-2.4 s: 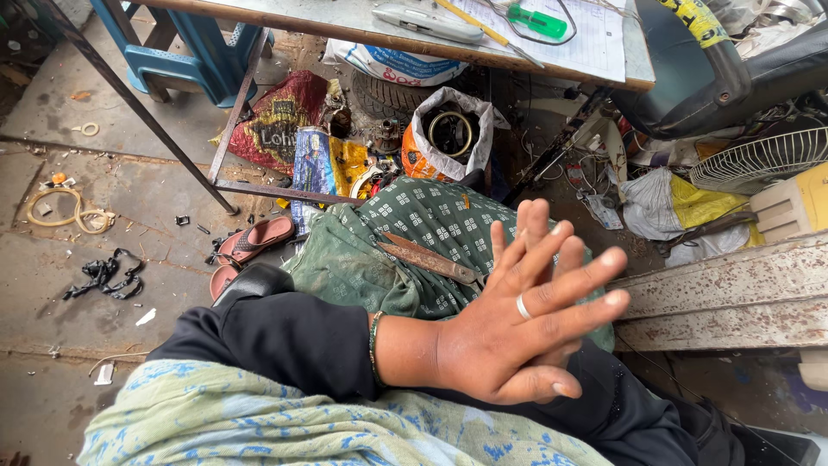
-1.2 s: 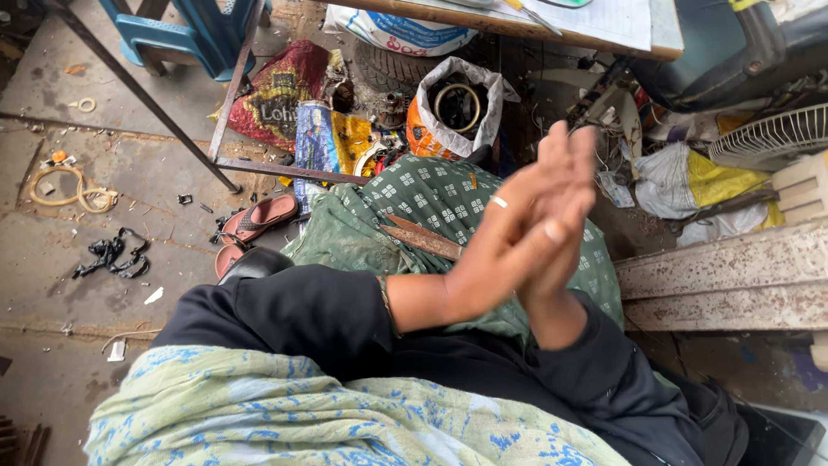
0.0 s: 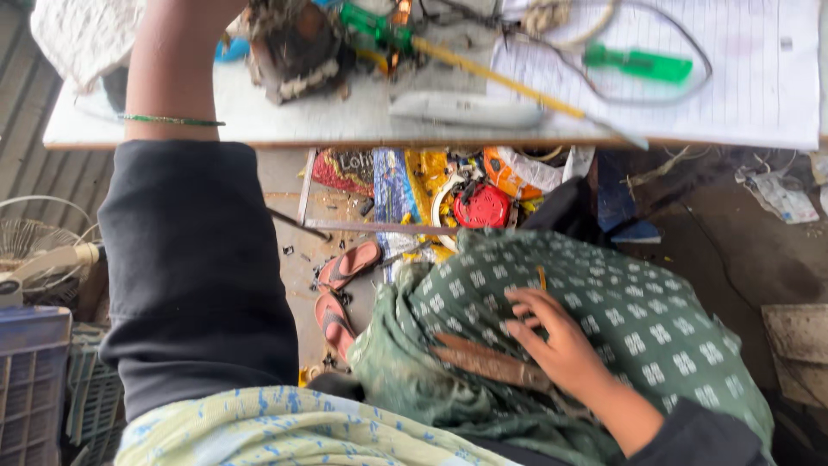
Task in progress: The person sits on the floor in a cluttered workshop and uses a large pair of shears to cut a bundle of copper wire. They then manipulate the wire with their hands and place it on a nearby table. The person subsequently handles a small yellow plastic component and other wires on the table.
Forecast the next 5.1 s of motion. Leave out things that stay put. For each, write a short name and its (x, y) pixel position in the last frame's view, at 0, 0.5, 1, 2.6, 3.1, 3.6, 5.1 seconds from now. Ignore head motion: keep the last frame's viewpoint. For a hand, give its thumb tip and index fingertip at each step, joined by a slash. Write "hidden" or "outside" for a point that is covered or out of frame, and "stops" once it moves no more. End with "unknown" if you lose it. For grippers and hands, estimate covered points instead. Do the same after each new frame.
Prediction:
old electric motor: (298, 52) (298, 52) (298, 52) (298, 67) (238, 34) stops
right hand: (511, 327)/(508, 297) (538, 336)/(528, 331) (541, 318)/(527, 315) (523, 328)/(512, 322) (519, 327)/(509, 318) (512, 328)/(503, 318) (509, 331)/(501, 320)

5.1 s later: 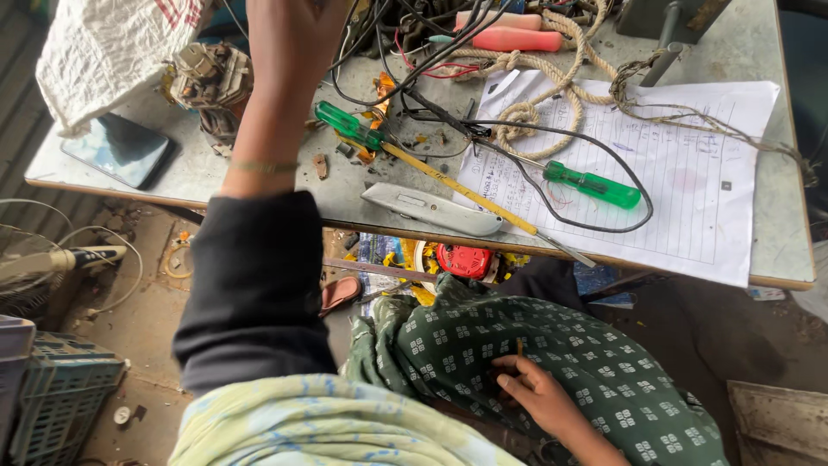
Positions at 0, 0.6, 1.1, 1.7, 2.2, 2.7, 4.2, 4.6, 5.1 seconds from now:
long green-handled screwdriver with yellow shaft: (433, 173) (433, 173) (433, 173) (433, 173) (433, 173) (433, 173) (465, 138) (433, 139) (433, 139)
grey utility knife: (431, 208) (431, 208) (431, 208) (431, 208) (431, 208) (431, 208) (459, 157) stops
orange tape scrap with wire: (382, 93) (385, 83) (366, 41) (348, 11) hidden hidden hidden hidden hidden
thin wire piece: hidden hidden hidden hidden hidden hidden (483, 101) (483, 58) (537, 114)
left hand: outside (383, 88)/(370, 63) (355, 36)/(366, 6) (324, 48)/outside unknown
right hand: (501, 378)/(494, 364) (498, 382)/(492, 368) (497, 382)/(490, 368) (503, 382)/(495, 367) (502, 379)/(494, 365) (502, 377)/(495, 362) (514, 369)/(506, 353) (600, 205)/(605, 186) (555, 130)/(575, 128)

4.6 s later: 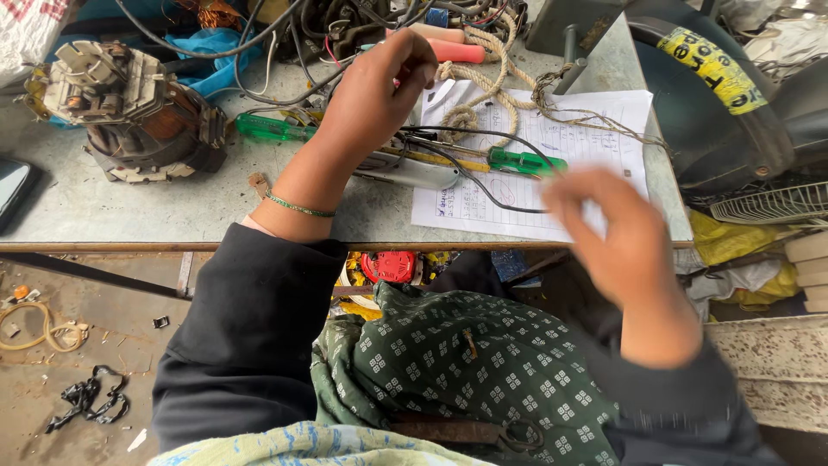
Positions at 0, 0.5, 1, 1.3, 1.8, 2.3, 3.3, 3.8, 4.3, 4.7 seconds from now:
thin wire piece: (424, 80) (472, 131) (482, 121) (473, 104) (472, 121) (474, 119) (470, 99) (434, 83) (444, 77) (443, 72)
left hand: (429, 71)/(420, 72) (457, 135)/(451, 132) (465, 123)/(461, 122) (468, 99)/(463, 97) (461, 118)/(457, 116) (460, 117)/(463, 110) (460, 110)/(463, 97) (442, 77)/(452, 57) (442, 79)/(453, 64) (438, 74)/(443, 72)
right hand: (547, 209)/(549, 192) (489, 145)/(505, 142) (505, 138)/(502, 131) (479, 100)/(486, 70) (498, 142)/(501, 137) (499, 128)/(505, 122) (482, 73)/(484, 71) (437, 98)/(435, 73) (451, 81)/(450, 75) (449, 76)/(449, 64)

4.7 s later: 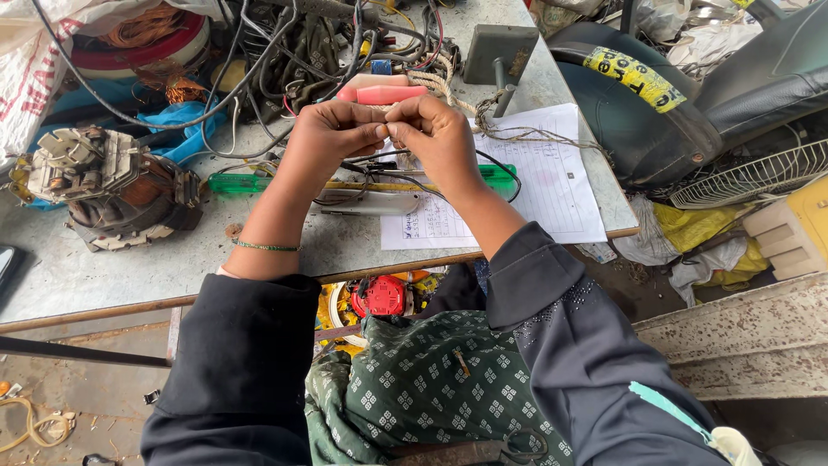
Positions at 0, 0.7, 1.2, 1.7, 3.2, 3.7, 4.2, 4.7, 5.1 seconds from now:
thin wire piece: (386, 122) (381, 117) (390, 116) (381, 113) (378, 117) (394, 123) (388, 132) (392, 130) (354, 107)
left hand: (381, 124)/(386, 122) (376, 123)/(379, 111) (381, 128)/(400, 85) (377, 118)/(379, 108) (375, 114)/(390, 114) (390, 128)/(398, 126) (383, 123)/(383, 130) (384, 132)/(395, 131) (333, 102)/(339, 97)
right hand: (391, 125)/(390, 115) (390, 114)/(387, 113) (394, 117)/(387, 114) (387, 123)/(388, 113) (387, 120)/(393, 110) (399, 121)/(404, 119) (388, 145)/(387, 124) (397, 126)/(406, 124) (398, 124)/(391, 112)

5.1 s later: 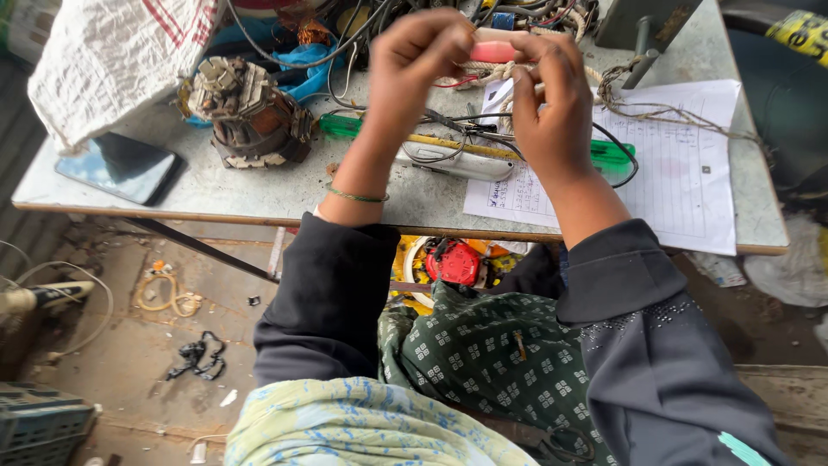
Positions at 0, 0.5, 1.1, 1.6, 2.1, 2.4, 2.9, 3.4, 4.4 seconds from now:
small yellow plastic roll: outside outside outside outside outside outside outside (493, 3) (761, 456)
left hand: (451, 33)/(458, 28) (322, 18)/(318, 23) (374, 72)/(383, 57) (387, 140)/(361, 101) (392, 136)/(364, 93) (388, 141)/(361, 91) (377, 150)/(354, 100) (380, 149)/(350, 93) (511, 453)/(515, 402)
right hand: (518, 65)/(514, 50) (514, 69)/(511, 61) (523, 67)/(513, 64) (584, 48)/(572, 35) (597, 39)/(594, 18) (540, 59)/(532, 53) outside (523, 10)/outside (768, 434)/(751, 387)

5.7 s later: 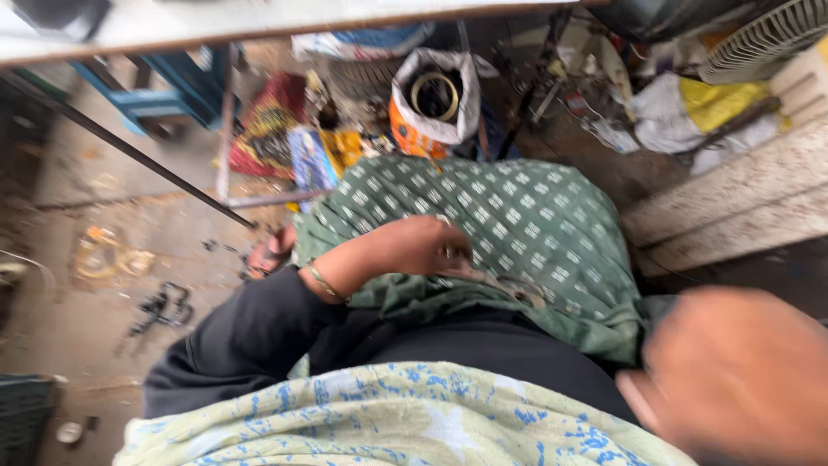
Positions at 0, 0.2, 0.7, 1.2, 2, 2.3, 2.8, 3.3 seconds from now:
small yellow plastic roll: hidden hidden hidden hidden (616, 163) (583, 201) (605, 251) (594, 239)
left hand: (459, 287)/(465, 270) (393, 393)/(407, 391) (541, 251)/(541, 239) (413, 199)/(414, 185) (514, 166)/(524, 135) (502, 212)/(512, 194) (521, 258)/(540, 244) (510, 247)/(518, 233)
right hand: (603, 325)/(578, 286) (618, 305)/(598, 267) (643, 270)/(640, 248) outside (558, 174)/(566, 155) (521, 217)/(524, 210) (540, 272)/(539, 261) (541, 256)/(552, 223)

